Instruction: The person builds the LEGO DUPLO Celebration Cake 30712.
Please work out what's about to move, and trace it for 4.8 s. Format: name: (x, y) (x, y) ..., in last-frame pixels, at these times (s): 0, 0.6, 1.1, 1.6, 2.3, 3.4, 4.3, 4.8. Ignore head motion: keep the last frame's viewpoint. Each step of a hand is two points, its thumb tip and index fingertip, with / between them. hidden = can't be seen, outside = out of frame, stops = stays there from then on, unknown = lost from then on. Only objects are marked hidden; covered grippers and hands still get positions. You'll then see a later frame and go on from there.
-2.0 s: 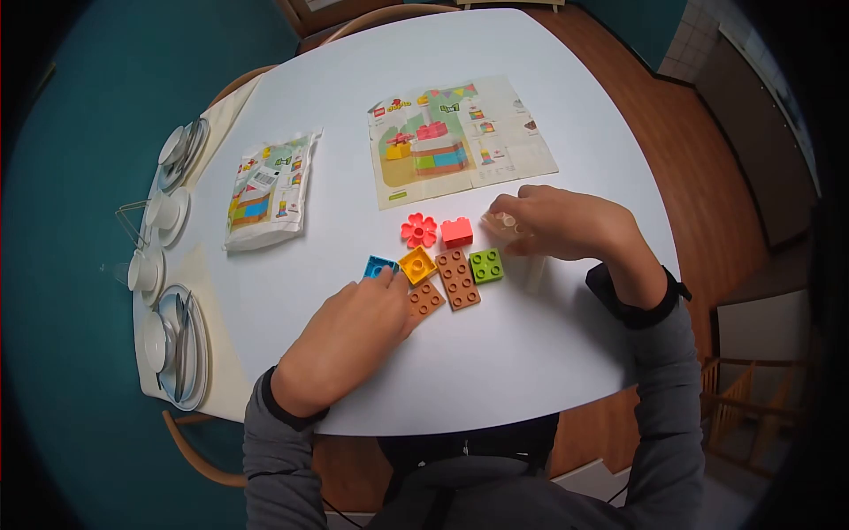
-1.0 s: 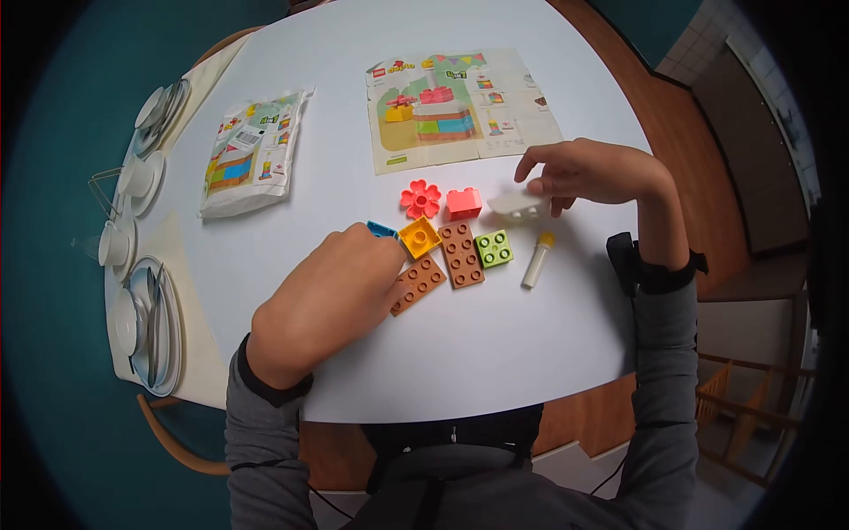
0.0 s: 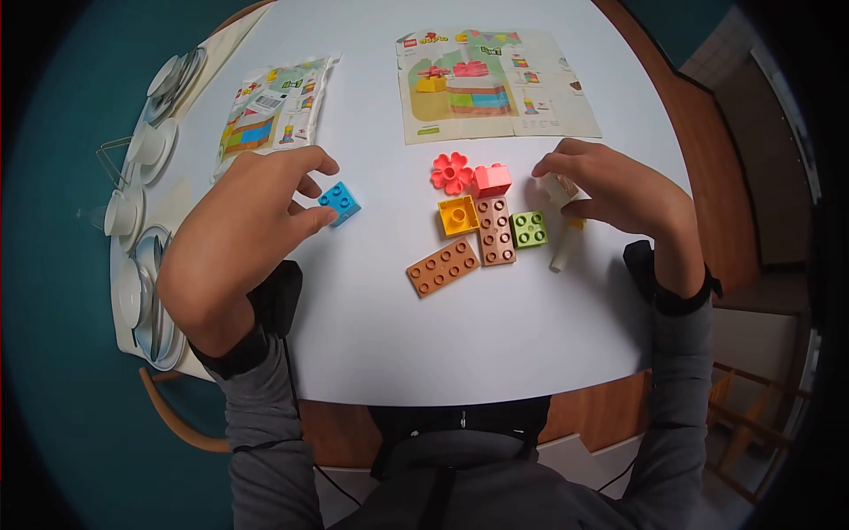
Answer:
white rounded brick: (557, 189) (571, 201) (596, 274) (574, 333) (587, 321) (576, 276) (524, 281) (511, 284)
blue square brick: (338, 204) (394, 219) (406, 230) stops
brown 2x4 plate: (495, 231) (495, 231) (494, 241) (486, 255) (489, 270) (521, 271) (494, 282) (483, 285)
brown 2x4 plate: (442, 268) (442, 268) (436, 269) (431, 271) (433, 268) (422, 272) stops
white toy candle with yellow flame: (566, 245) (566, 245) hidden hidden (579, 269) (514, 183) stops
left hand: (320, 208)/(320, 177) (396, 238)/(390, 188) (464, 313)/(490, 257) (458, 339)/(477, 276) (464, 321)/(479, 279) (472, 324)/(490, 278) (468, 337)/(477, 304) (463, 346)/(474, 301)
right hand: (570, 203)/(544, 170) (571, 228)/(581, 186) (594, 294)/(598, 256) (596, 334)/(594, 317) (608, 327)/(607, 301) (581, 284)/(579, 244) (559, 288)/(541, 259) (546, 294)/(536, 274)

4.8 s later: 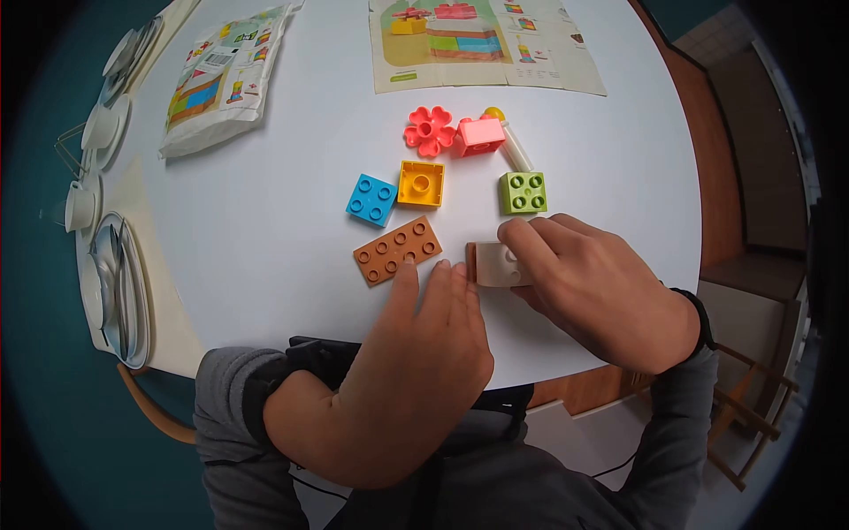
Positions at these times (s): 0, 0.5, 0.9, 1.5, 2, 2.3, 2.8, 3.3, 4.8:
white rounded brick: (507, 264) (495, 269) (486, 285) (537, 289) (559, 251) (561, 244) (565, 227) (568, 225) hidden
brown 2x4 plate: (472, 264) (465, 269) (465, 265) (496, 278) (496, 278) (518, 270) (499, 277) stops
brown 2x4 plate: (397, 250) (417, 239) (419, 237) hidden hidden hidden hidden (371, 261) (371, 261)
left hand: (449, 338)/(462, 284) (393, 319)/(392, 283) (380, 300)/(383, 301) (382, 276)/(402, 251) (388, 271)/(408, 260) (468, 313)/(477, 298) (412, 299)/(417, 286) (365, 236)/(355, 175) (469, 314)/(473, 280)
right hand: (548, 277)/(538, 253) (525, 272)/(522, 255) (527, 286)/(517, 265) (575, 299)/(570, 274) (599, 264)/(600, 248) (590, 258)/(600, 240) (586, 250)/(604, 225) (582, 259)/(597, 219) (556, 226)/(534, 170)

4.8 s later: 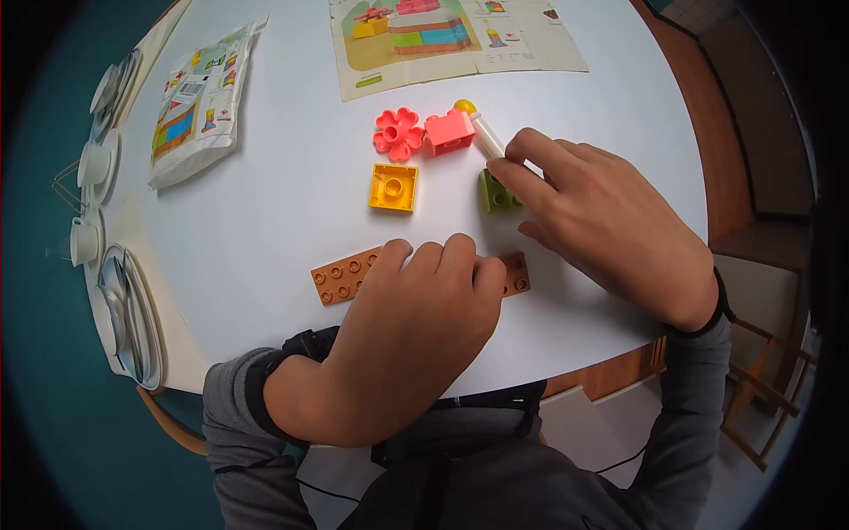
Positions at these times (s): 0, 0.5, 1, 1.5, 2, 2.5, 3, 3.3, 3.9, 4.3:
white rounded brick: hidden hidden (551, 213) (551, 213) (551, 213) (551, 213) (551, 213) (551, 213) (575, 181) (530, 267)
blue square brick: hidden (490, 304) (469, 279) (449, 255) hidden hidden hidden hidden hidden hidden
green square brick: (500, 191) (519, 290) (502, 288) (491, 254) (506, 247) hidden hidden hidden hidden hidden
brown 2x4 plate: (348, 276) (348, 276) (348, 276) (371, 259) (498, 272) (468, 264) (466, 269) (469, 268) (518, 266) hidden
left hand: (458, 318)/(456, 285) (462, 317)/(456, 279) (441, 294)/(447, 287) (332, 270)/(335, 242) (458, 283)/(474, 248) (422, 291)/(442, 235) (421, 277)/(406, 265) (408, 296)/(411, 254) (473, 301)/(478, 251) (467, 300)/(484, 235)
right hand: (543, 218)/(511, 162) (570, 284)/(549, 260) (541, 279)/(526, 261) (538, 262)/(515, 232) (586, 270)/(569, 212) (524, 281)/(521, 246) (518, 283)/(508, 239) (608, 253)/(594, 201) (619, 206)/(597, 158) (573, 275)/(529, 227)

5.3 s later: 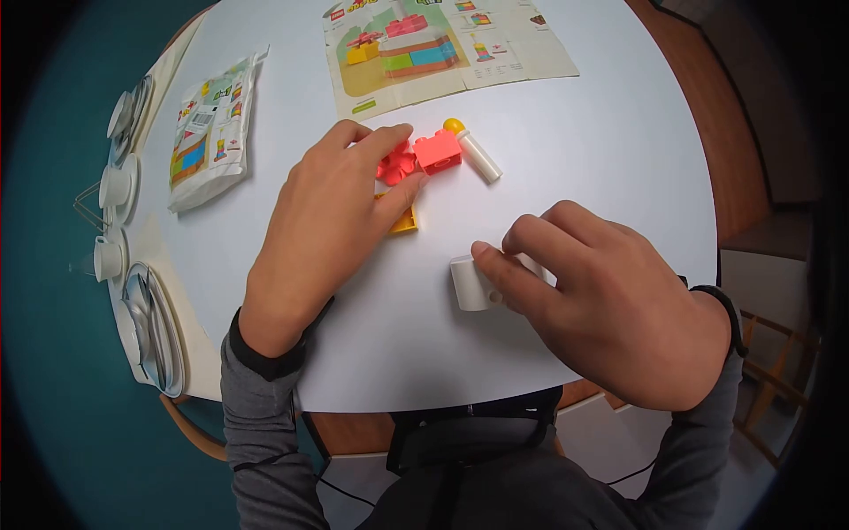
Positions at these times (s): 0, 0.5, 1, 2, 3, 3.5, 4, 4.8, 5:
white rounded brick: (487, 284) (473, 285) (451, 276) (451, 276) (411, 277) (392, 278) (413, 272) stops
yellow square brick: (401, 219) (337, 283) hidden hidden hidden hidden hidden hidden hidden
pink square brick: (438, 152) (438, 152) (438, 152) (427, 159) (457, 281) (404, 275) stops
pink flower piece: (395, 163) (372, 162) (408, 243) (301, 306) (325, 298) (338, 294) (333, 275) (324, 247) (324, 247)
white toy candle with yellow flame: (474, 151) (474, 151) (474, 151) (474, 151) (474, 151) (474, 151) (505, 135) (389, 245) (472, 218)
left hand: (412, 176)/(393, 125) (389, 182)/(379, 125) (405, 270)/(411, 213) (277, 340)/(261, 291) (302, 319)/(285, 289) (310, 325)/(309, 269) (332, 249)/(338, 228) (308, 266)/(311, 218) (293, 249)/(307, 202)
right hand: (548, 282)/(499, 250) (532, 286)/(487, 253) (483, 296)/(463, 205) (445, 152)/(438, 139) (467, 292)/(443, 262) (428, 299)/(347, 212) (498, 137)/(509, 98) (432, 297)/(391, 213) (430, 339)/(416, 240)

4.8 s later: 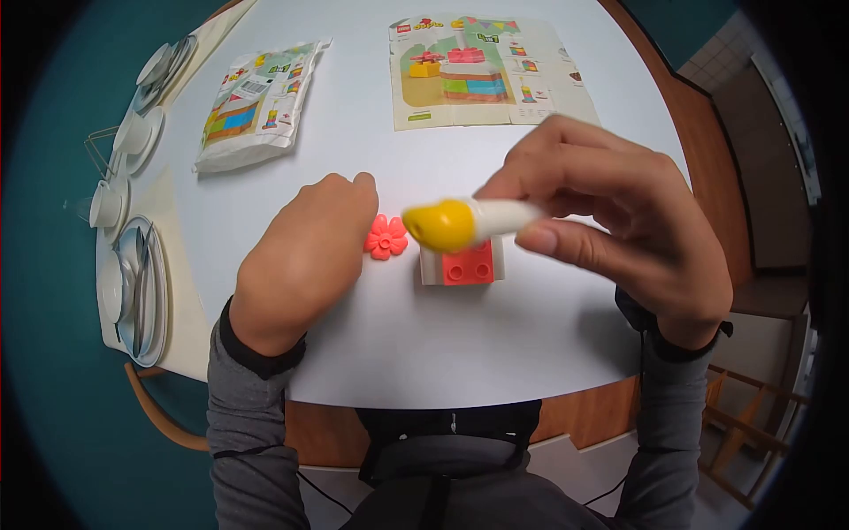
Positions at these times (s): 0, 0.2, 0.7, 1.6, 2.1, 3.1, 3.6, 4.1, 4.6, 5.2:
white rounded brick: (462, 268) (462, 268) (462, 268) (462, 238) (503, 206) (511, 203) stops
yellow square brick: hidden hidden (332, 232) (344, 228) (391, 249) (480, 288) (506, 300) (503, 283) hidden hidden
pink square brick: (467, 264) (467, 264) (467, 264) (479, 233) (517, 195) (524, 197) stops
pink flower piece: (385, 237) (385, 237) (385, 237) (385, 237) (385, 237) (385, 237) (385, 237) (385, 237) (495, 302) (503, 297)
white toy candle with yellow flame: (475, 221) (553, 207) (485, 251) (507, 219) (542, 167) (537, 170) (541, 167) (537, 168) (533, 168) (527, 167)
left hand: (348, 246)/(366, 199) (341, 224)/(370, 182) (323, 249)/(350, 176) (334, 249)/(360, 175) (418, 289)/(450, 244) (443, 303)/(487, 268) (468, 305)/(503, 271) (368, 258)/(391, 200) (450, 312)/(490, 280) (472, 296)/(496, 281)
right hand: (522, 259)/(498, 191) (517, 293)/(525, 210) (494, 267)/(485, 235) (516, 239)/(509, 216) (550, 196)/(549, 168) (544, 192)/(543, 127) (556, 183)/(550, 106) (557, 184)/(538, 125) (554, 181)/(551, 135) (552, 180)/(544, 139)

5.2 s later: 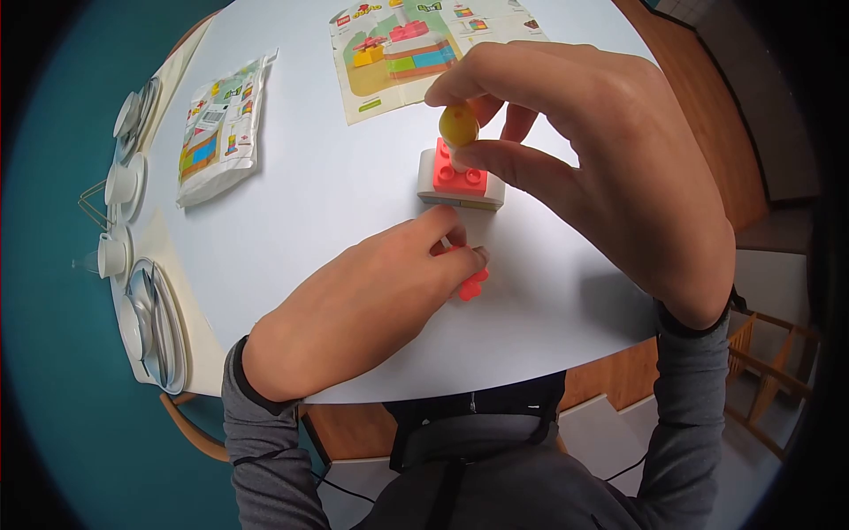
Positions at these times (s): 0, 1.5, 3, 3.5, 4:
white rounded brick: (460, 183) (483, 163) (534, 134) (489, 136) (493, 135)
blue square brick: hidden (463, 188) (501, 135) (465, 159) (470, 159)
green square brick: hidden (500, 183) (527, 164) (505, 165) (509, 165)
yellow square brick: hidden (391, 215) (423, 206) (424, 187) (426, 179)
pink square brick: (460, 168) (491, 144) (545, 113) (501, 116) (500, 118)
pink flower piece: (471, 280) (377, 205) (411, 192) (413, 170) (413, 160)
white toy candle with yellow flame: (459, 135) (512, 106) (570, 71) (524, 77) (510, 78)
left hand: (442, 283)/(466, 262) (363, 239)/(374, 178) (386, 254)/(400, 216) (381, 255)/(412, 181) (378, 254)/(412, 176)
right hand: (488, 143)/(456, 101) (539, 114)/(502, 49) (599, 73)/(587, 30) (543, 78)/(536, 44) (532, 87)/(495, 18)

